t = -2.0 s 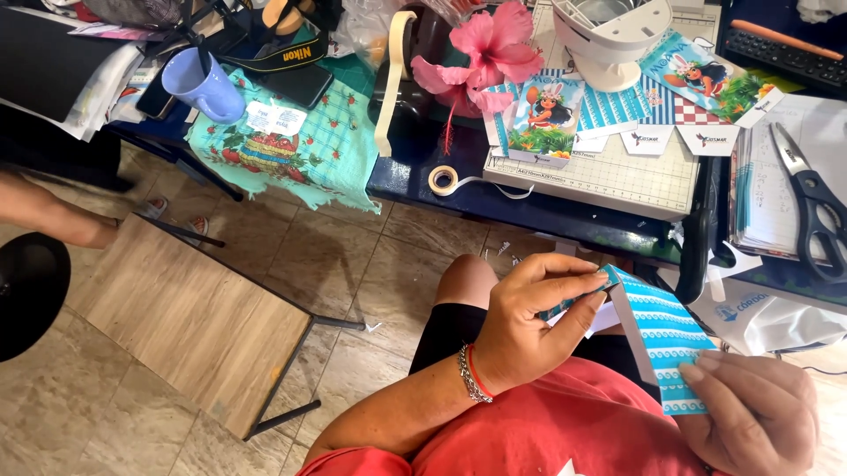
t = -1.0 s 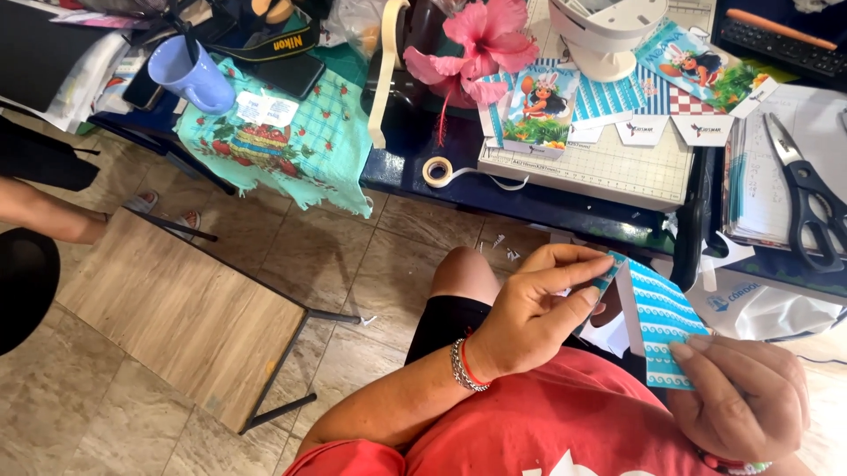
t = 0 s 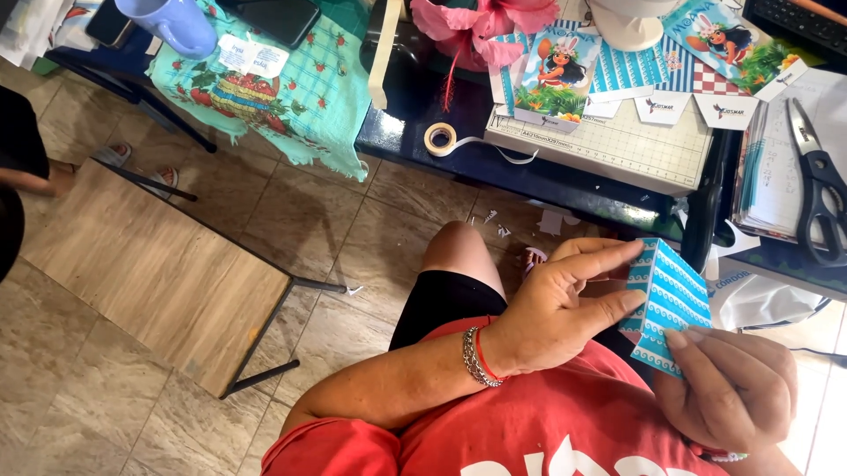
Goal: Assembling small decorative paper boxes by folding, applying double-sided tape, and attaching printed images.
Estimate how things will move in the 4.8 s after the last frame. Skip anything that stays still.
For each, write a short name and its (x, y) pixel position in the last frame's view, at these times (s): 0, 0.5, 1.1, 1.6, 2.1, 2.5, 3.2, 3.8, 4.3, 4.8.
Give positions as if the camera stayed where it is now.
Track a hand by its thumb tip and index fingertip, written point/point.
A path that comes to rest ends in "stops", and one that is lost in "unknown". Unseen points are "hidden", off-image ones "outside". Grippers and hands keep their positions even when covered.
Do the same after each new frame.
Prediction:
blue wave-patterned paper box: (664, 304) (662, 303) (658, 299) (652, 312) (661, 319) (659, 307) (642, 290) (588, 234) (678, 149) (648, 141)
left hand: (633, 302)/(639, 245) (637, 307)/(638, 244) (633, 308)/(612, 241) (628, 301)/(623, 256) (627, 307)/(646, 257) (640, 363)/(634, 268) (647, 357)/(638, 272) (617, 282)/(664, 260) (603, 265)/(621, 257) (537, 151)/(525, 151)
right hand: (667, 353)/(679, 338) (664, 354)/(677, 336) (677, 352)/(668, 333) (657, 362)/(659, 350) (650, 377)/(652, 370) (688, 387)/(686, 335) (668, 349)/(685, 320) (624, 303)/(640, 243) (726, 166)/(720, 139) (659, 204)/(673, 165)

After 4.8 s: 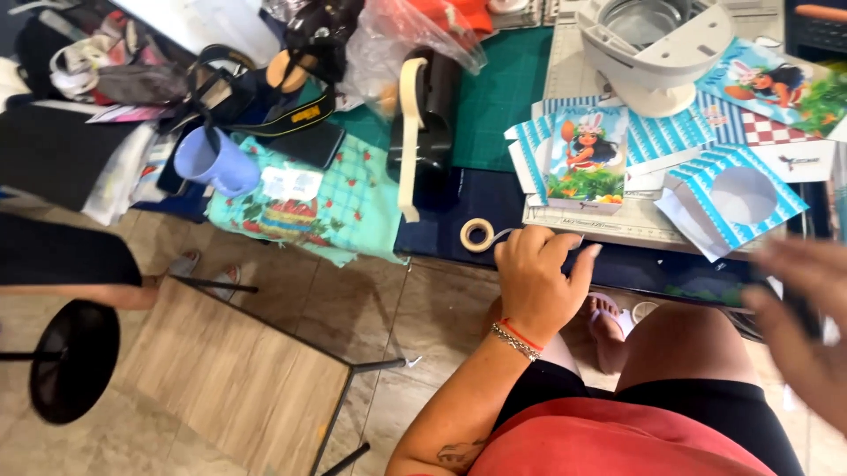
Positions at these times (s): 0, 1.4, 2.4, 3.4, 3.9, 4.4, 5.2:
blue wave-patterned paper box: (728, 201) (728, 201) (728, 201) (728, 201) (728, 201) (741, 193) (834, 402)
black-handled scissors: hidden (649, 413) (575, 371) (791, 287) outside outside outside
left hand: (589, 246)/(576, 247) (486, 317)/(493, 324) (485, 335)/(486, 335) (512, 258)/(504, 234) (618, 300)/(602, 267) (617, 299)/(596, 266) outside
right hand: (753, 294)/(759, 250) (678, 426)/(648, 430) (627, 405)/(578, 399) unknown

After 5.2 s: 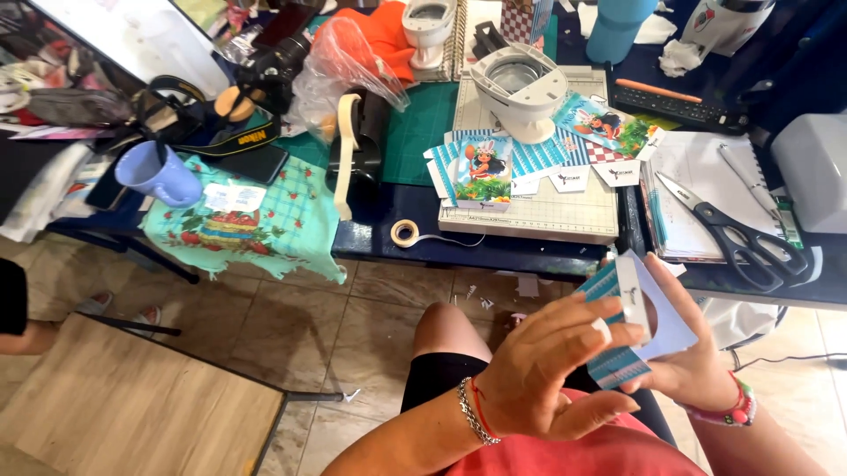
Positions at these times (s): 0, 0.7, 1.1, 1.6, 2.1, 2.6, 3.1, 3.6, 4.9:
blue wave-patterned paper box: (635, 317) (611, 395) (607, 384) (608, 378) (594, 363) (590, 329) (589, 334) (617, 332) (661, 342)
left hand: (628, 409)/(604, 335) (616, 471)/(569, 313) (613, 460)/(570, 306) (601, 424)/(598, 385) (582, 384)/(586, 372) (605, 389)/(605, 376) (631, 407)/(619, 394) (607, 383)/(607, 377) (622, 397)/(622, 395)
right hand: (640, 390)/(652, 260) (610, 423)/(679, 378) (623, 419)/(663, 418) (630, 413)/(647, 413) (605, 450)/(630, 341) (630, 368)/(627, 331) (652, 362)/(633, 350) (660, 377)/(646, 368) (653, 394)/(653, 391)

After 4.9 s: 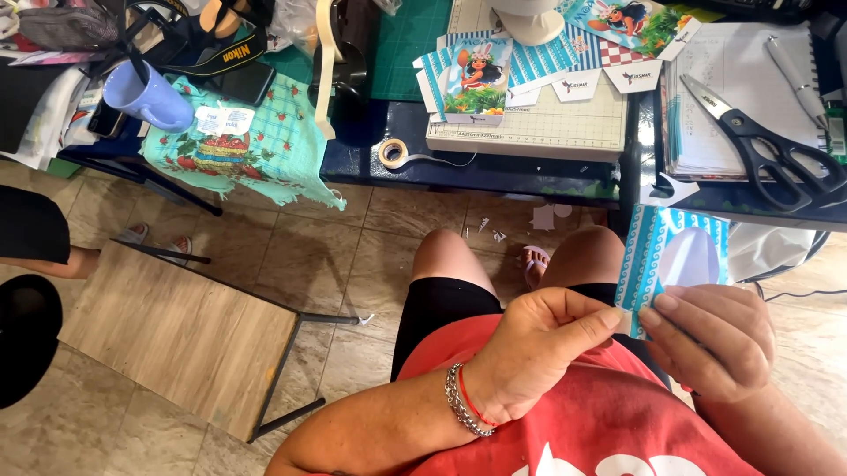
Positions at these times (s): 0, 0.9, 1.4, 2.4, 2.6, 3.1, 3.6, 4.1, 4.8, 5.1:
blue wave-patterned paper box: (672, 264) (706, 292) (706, 289) (672, 281) (654, 273) (603, 305) (573, 319) (580, 346) (548, 343) (539, 323)
left hand: (615, 318)/(617, 316) (637, 351)/(625, 341) (646, 342)/(616, 327) (627, 343)/(601, 299) (600, 312)/(573, 277) (567, 325)/(537, 283) (567, 334)/(549, 301) (550, 322)/(521, 275) (556, 339)/(523, 297) (560, 335)/(527, 315)
right hand: (652, 316)/(651, 313) (668, 344)/(666, 351) (686, 351)/(686, 343) (650, 341)/(664, 332) (620, 346)/(634, 324) (607, 305)/(593, 308) (589, 345)/(587, 324) (604, 324)/(579, 300) (587, 329)/(578, 312) (589, 333)/(574, 310)

